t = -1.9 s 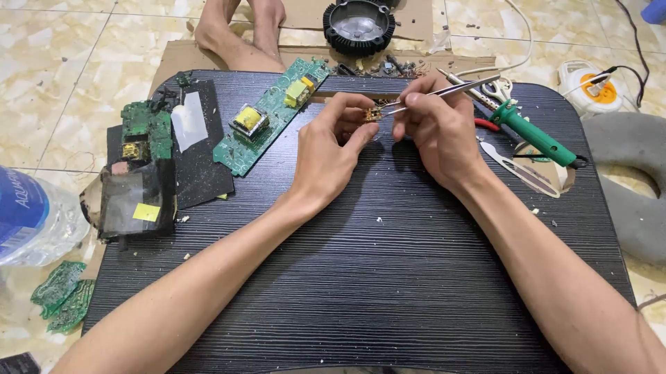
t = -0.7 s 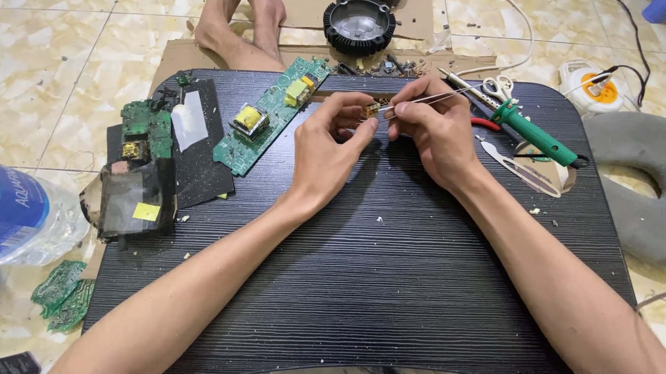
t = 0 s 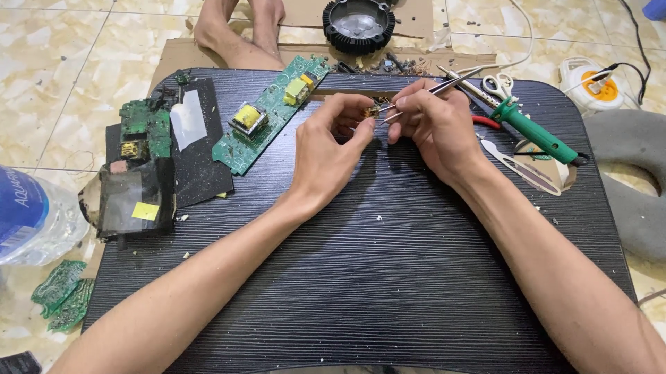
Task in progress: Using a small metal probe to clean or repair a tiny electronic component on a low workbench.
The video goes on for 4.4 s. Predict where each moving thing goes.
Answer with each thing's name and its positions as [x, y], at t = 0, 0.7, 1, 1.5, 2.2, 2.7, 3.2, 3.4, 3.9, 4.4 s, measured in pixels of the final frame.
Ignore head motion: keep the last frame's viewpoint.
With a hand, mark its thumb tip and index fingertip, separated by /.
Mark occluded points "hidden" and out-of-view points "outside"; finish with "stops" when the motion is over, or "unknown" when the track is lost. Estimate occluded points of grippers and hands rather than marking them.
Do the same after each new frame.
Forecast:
metal tweezers: [431, 91] [432, 94] [439, 94] [434, 92] [427, 93] [433, 98] [409, 104] [403, 103] [415, 99] [406, 99]
right hand: [402, 100]/[397, 99] [413, 100]/[402, 101] [426, 97]/[415, 99] [410, 99]/[405, 97] [409, 101]/[400, 104] [406, 91]/[407, 113] [379, 121]/[380, 113] [380, 118]/[375, 115] [386, 108]/[386, 103] [385, 103]/[381, 106]

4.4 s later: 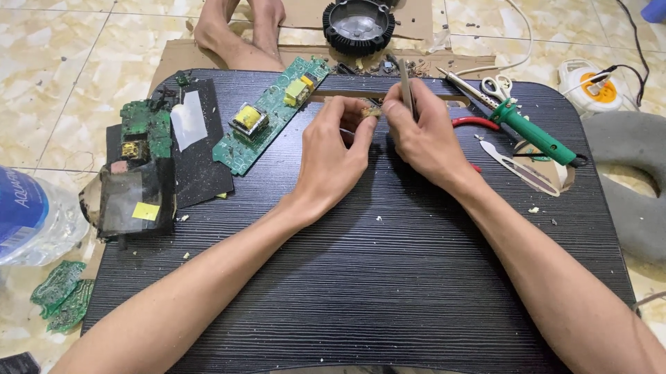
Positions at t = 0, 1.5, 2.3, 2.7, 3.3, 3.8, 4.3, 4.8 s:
metal tweezers: [408, 100] [407, 99] [413, 101] [422, 97] [419, 100] [430, 100] [406, 109] [425, 99]
right hand: [388, 104]/[383, 106] [386, 111]/[383, 107] [385, 112]/[385, 107] [393, 106]/[392, 93] [388, 103]/[384, 100] [408, 92]/[401, 87] [373, 118]/[369, 106] [403, 95]/[399, 94]

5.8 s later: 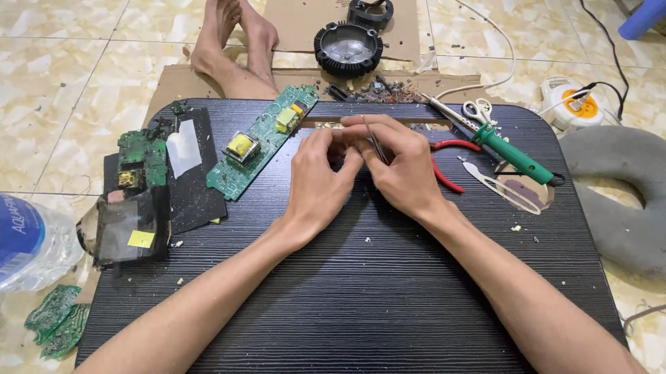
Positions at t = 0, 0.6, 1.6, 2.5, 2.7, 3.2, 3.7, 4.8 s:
metal tweezers: [379, 149] [412, 128] [378, 145] [386, 145] [416, 133] [398, 138] [379, 143] [381, 136]
right hand: [357, 142]/[339, 134] [387, 119]/[377, 115] [359, 142]/[346, 139] [364, 132]/[359, 131] [397, 114]/[391, 114] [365, 131]/[358, 98] [358, 141]/[353, 138] [361, 135]/[356, 134]

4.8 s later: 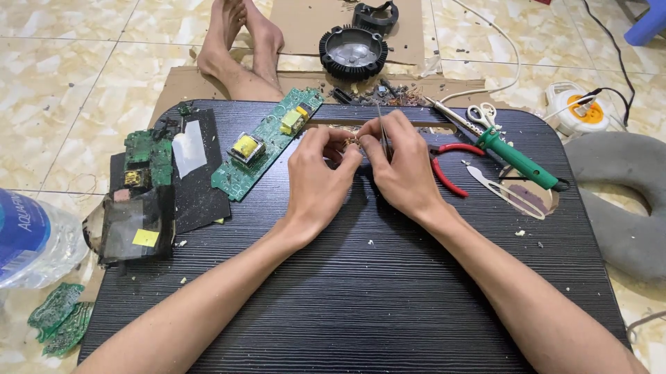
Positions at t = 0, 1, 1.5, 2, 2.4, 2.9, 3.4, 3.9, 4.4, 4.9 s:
tiny copper-wound electronic component: [352, 140] [347, 130] [352, 129] [349, 130] [344, 126] [338, 127] [348, 133] stops
metal tweezers: [384, 138] [383, 142] [378, 139] [381, 138] [377, 139] [408, 151] [406, 119] [405, 126] stops
left hand: [354, 149]/[352, 143] [342, 134]/[345, 128] [352, 137]/[350, 124] [347, 135]/[347, 121] [345, 134]/[344, 119] [337, 136]/[334, 116] [346, 140]/[349, 121] stops
right hand: [364, 137]/[359, 136] [359, 143]/[354, 136] [358, 147]/[357, 138] [357, 147]/[356, 140] [353, 148]/[354, 139] [434, 98]/[376, 124] [420, 96]/[396, 115] [397, 138]/[395, 118] [380, 139]/[389, 126] [380, 136]/[389, 125]

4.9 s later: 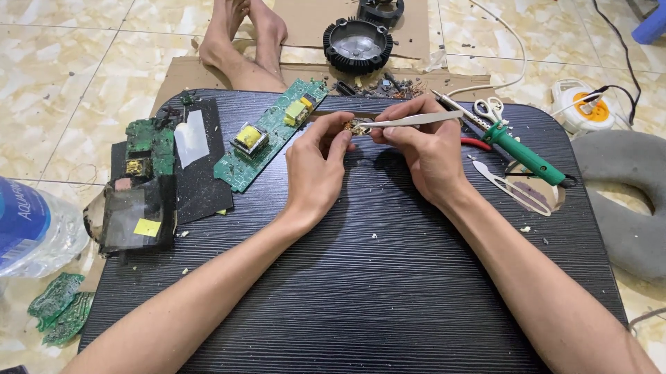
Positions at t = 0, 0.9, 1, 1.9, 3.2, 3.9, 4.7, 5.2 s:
tiny copper-wound electronic component: [353, 126] [350, 128] [351, 128] [363, 132] [365, 133] [365, 135] stops
metal tweezers: [411, 121] [408, 121] [409, 120] [416, 110] [392, 151] [400, 150] [398, 150] [395, 148]
left hand: [345, 135]/[354, 115] [344, 135]/[355, 115] [345, 135]/[356, 117] [359, 138]/[362, 124] [364, 139]/[368, 122] [366, 142]/[371, 124] [364, 141]/[366, 123] [364, 145]/[369, 127]
right hand: [385, 130]/[394, 118] [384, 129]/[393, 119] [386, 129]/[394, 117] [409, 119]/[412, 104] [375, 138]/[370, 133] [376, 140]/[375, 133] [373, 140]/[374, 133] [378, 139]/[376, 140]

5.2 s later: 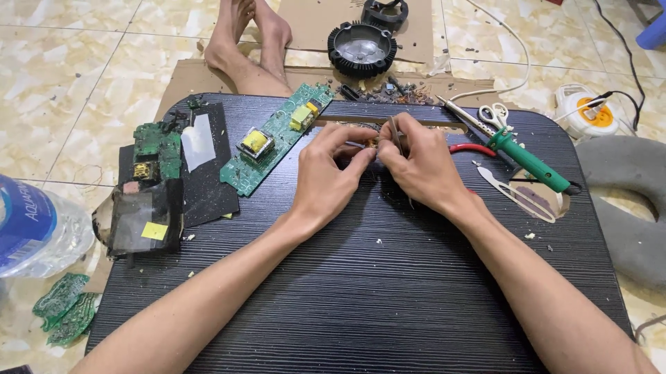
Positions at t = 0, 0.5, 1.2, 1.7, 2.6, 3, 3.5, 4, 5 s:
metal tweezers: [401, 154] [407, 153] [408, 150] [404, 150] [408, 145] [413, 146] [408, 144] [408, 145] [425, 136]
left hand: [371, 150]/[376, 132] [369, 150]/[372, 132] [368, 149]/[368, 132] [366, 147]/[366, 133] [367, 143]/[363, 137] stops
right hand: [384, 144]/[382, 145] [384, 141]/[380, 133] [389, 132]/[386, 130] [381, 137]/[376, 133] [386, 135]/[379, 128] [393, 129]/[386, 124] [390, 132]/[380, 124] [384, 139]/[375, 130] [405, 127]/[409, 95]

